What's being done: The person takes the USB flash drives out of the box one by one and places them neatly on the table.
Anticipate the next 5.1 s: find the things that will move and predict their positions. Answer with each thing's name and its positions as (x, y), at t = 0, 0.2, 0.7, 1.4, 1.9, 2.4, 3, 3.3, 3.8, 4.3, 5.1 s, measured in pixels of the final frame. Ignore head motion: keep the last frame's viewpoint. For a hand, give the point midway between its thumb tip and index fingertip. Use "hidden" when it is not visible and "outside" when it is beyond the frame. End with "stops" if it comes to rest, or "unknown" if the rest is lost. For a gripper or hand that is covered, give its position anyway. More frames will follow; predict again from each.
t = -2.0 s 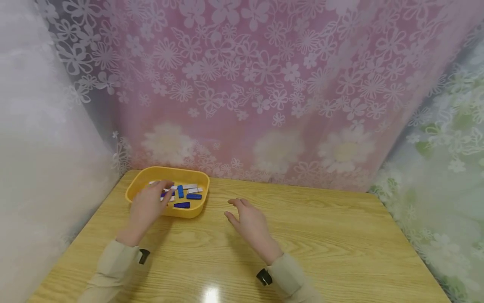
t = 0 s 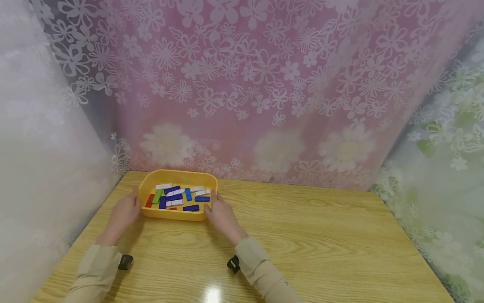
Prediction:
yellow plastic tray: (178, 195) (180, 195) (190, 196) (202, 196) (209, 196) (215, 197) (225, 198) (230, 199) (238, 200) (246, 200) (248, 201)
left hand: (143, 192) (146, 192) (156, 193) (169, 195) (177, 195) (184, 195) (193, 196) (199, 197) (208, 197) (217, 197) (217, 193)
right hand: (215, 196) (218, 196) (227, 197) (238, 197) (246, 197) (253, 198) (262, 200) (267, 200) (276, 201) (284, 203) (288, 202)

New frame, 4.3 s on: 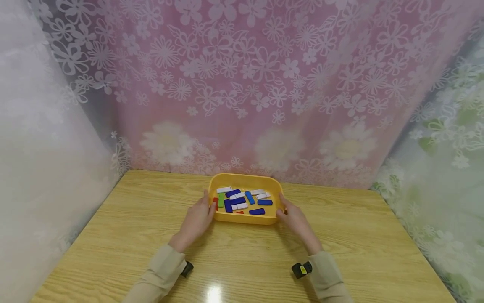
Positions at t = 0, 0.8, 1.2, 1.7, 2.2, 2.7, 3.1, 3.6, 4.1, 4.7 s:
yellow plastic tray: (246, 199) (248, 199) (248, 201) (249, 206) (250, 211) stops
left hand: (216, 196) (217, 192) (217, 194) (218, 200) (217, 205) stops
right hand: (284, 201) (288, 201) (289, 203) (291, 208) (292, 213) (292, 215) (292, 216) (277, 218) (269, 235) (270, 235)

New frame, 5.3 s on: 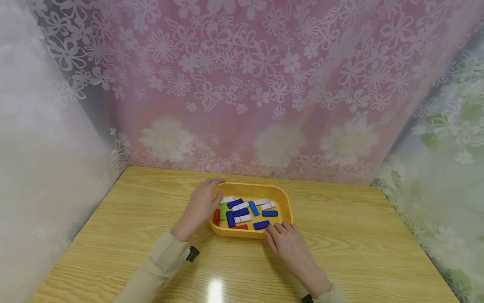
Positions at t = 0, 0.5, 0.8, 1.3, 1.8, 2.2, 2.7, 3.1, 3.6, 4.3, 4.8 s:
dark blue USB drive: (231, 219) (231, 219) (231, 221) (233, 223) (232, 206) (212, 208) (194, 236) (192, 250) (190, 256) (189, 260) (189, 260)
left hand: (230, 187) (238, 210) (238, 219) (243, 215) (243, 200) (222, 202) (204, 227) (203, 242) (202, 249) (203, 238) (223, 206)

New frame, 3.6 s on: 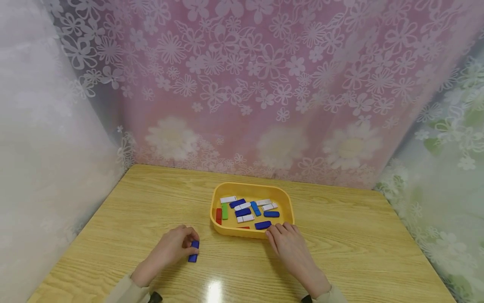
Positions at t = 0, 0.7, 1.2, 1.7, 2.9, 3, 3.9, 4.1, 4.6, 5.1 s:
green USB drive: (225, 211) (225, 211) (225, 211) hidden (236, 210) (237, 209) (207, 204) (200, 217) (208, 240) (208, 242)
left hand: (204, 246) (206, 236) (226, 205) (240, 206) (244, 212) (244, 208) (217, 196) (209, 207) (216, 232) (217, 235)

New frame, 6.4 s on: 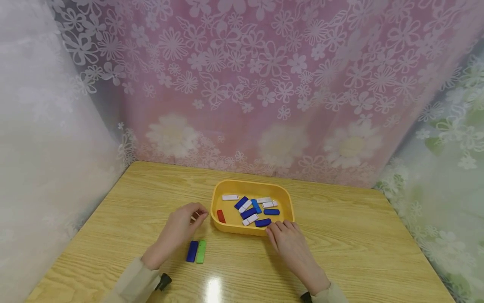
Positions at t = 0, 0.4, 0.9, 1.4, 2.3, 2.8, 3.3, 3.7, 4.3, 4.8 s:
red USB drive: (221, 216) (221, 216) hidden hidden (238, 211) (239, 209) (225, 209) (209, 232) (215, 247) (213, 252)
left hand: (214, 214) (230, 201) (234, 212) (232, 212) (246, 217) (250, 203) (237, 201) (222, 221) (224, 237) (222, 248)

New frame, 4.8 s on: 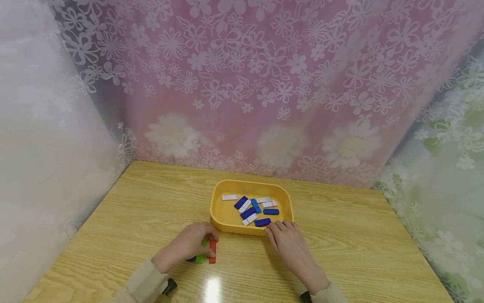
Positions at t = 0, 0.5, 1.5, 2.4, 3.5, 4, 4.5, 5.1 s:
white USB drive: (230, 197) (230, 197) (230, 197) hidden (238, 206) (238, 206) (232, 212) (225, 241)
left hand: (222, 248) (219, 251) (232, 212) (241, 199) (245, 208) (248, 202) (244, 207) (237, 233)

